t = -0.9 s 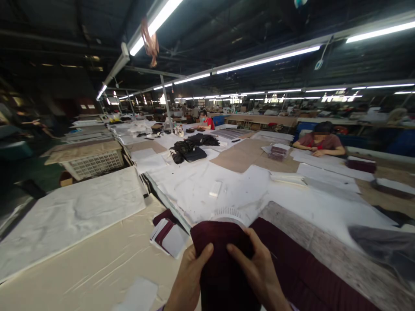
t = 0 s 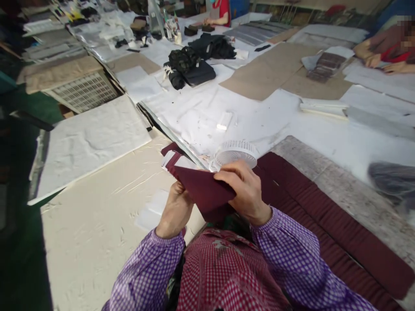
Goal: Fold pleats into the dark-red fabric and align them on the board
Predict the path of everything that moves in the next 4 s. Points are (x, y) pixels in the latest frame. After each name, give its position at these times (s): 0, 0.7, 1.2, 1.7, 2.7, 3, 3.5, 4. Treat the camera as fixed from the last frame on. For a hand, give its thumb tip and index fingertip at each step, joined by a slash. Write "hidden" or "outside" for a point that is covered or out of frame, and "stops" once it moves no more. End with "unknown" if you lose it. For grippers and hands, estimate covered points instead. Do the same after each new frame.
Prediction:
stack of dark-red fabric pieces: (207, 192) (218, 177) (201, 202) (182, 202) (179, 200) (179, 200) (170, 204) (163, 205)
left hand: (201, 179)/(207, 171) (205, 178)/(213, 167) (179, 183)/(191, 177) (167, 192)/(176, 181) (161, 193)/(172, 176) (162, 196)/(172, 172) (154, 200)/(166, 177) (149, 204)/(159, 183)
right hand: (220, 175)/(215, 177) (214, 169)/(215, 165) (200, 180)/(204, 170) (207, 184)/(204, 173) (190, 187)/(198, 177) (199, 184)/(207, 167) (195, 189)/(201, 175) (194, 195)/(199, 178)

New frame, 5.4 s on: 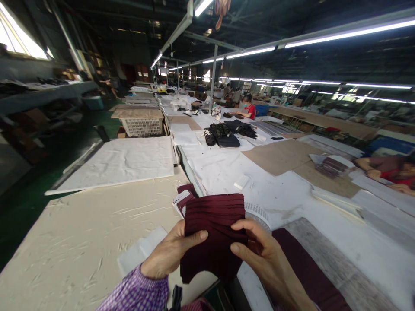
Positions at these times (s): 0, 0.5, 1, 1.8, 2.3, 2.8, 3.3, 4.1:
stack of dark-red fabric pieces: (214, 238) (211, 229) (220, 237) (218, 246) (214, 240) (216, 242) (218, 239) (214, 240)
left hand: (211, 232)/(218, 222) (207, 224)/(212, 217) (211, 222)/(217, 217) (200, 215)/(212, 215) (193, 209)/(207, 208) (198, 210)/(210, 206) (203, 238)/(207, 218) (210, 231)/(212, 220)
right hand: (233, 243)/(232, 229) (230, 247)/(224, 236) (231, 235)/(228, 220) (231, 243)/(225, 227) (235, 240)/(226, 228) (229, 233)/(223, 225) (231, 230)/(226, 225) (230, 233)/(232, 218)

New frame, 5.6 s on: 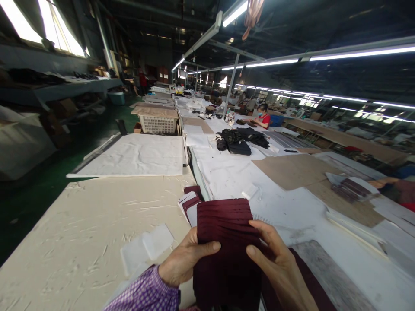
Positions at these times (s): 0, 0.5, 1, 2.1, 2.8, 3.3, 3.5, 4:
stack of dark-red fabric pieces: (227, 254) (223, 235) (228, 242) (230, 247) (231, 244) (233, 240) (232, 240) (227, 252)
left hand: (223, 247)/(228, 228) (220, 231)/(220, 223) (225, 234)/(225, 224) (199, 208)/(223, 212) (208, 243)/(219, 219) (225, 242)/(226, 222) (226, 241)/(227, 223) (220, 242)/(225, 230)
right hand: (247, 242)/(247, 224) (241, 243)/(245, 242) (243, 245)/(245, 245) (249, 245)/(247, 249) (249, 241)/(242, 231) (249, 241)/(245, 232) (247, 242)/(242, 232) (250, 248)/(251, 231)

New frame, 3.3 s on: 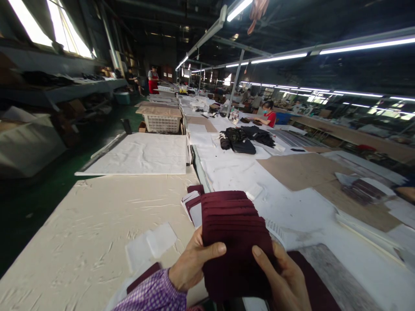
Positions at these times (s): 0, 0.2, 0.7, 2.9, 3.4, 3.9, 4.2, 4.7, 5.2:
stack of dark-red fabric pieces: (235, 244) (234, 244) (229, 257) (232, 256) (230, 254) stops
left hand: (227, 247)/(228, 226) (229, 246)/(229, 226) (222, 247)/(228, 234) (210, 217)/(225, 220) (206, 212)/(221, 213) (206, 210)/(221, 212) (205, 212)/(222, 211) (202, 214)/(218, 214) (222, 250)/(224, 227)

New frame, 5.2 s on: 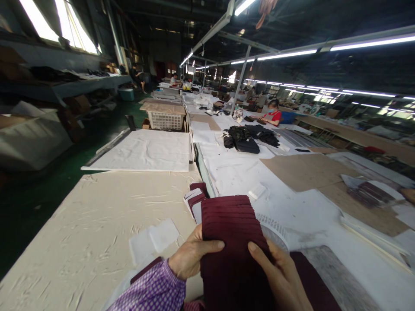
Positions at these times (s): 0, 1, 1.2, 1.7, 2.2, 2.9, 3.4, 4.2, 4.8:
left hand: (227, 248)/(229, 225) (222, 248)/(226, 226) (221, 247)/(225, 224) (219, 244)/(223, 223) (217, 225)/(223, 216) (224, 239)/(226, 218) (227, 247)/(232, 225) (227, 250)/(233, 228) (241, 240)/(238, 230)
right hand: (249, 240)/(243, 228) (245, 247)/(248, 230) (244, 246)/(245, 236) (244, 247)/(245, 234) (238, 242)/(235, 234) (239, 245)/(238, 236) (249, 239)/(250, 221) (256, 239)/(254, 223) (258, 259)/(257, 254)

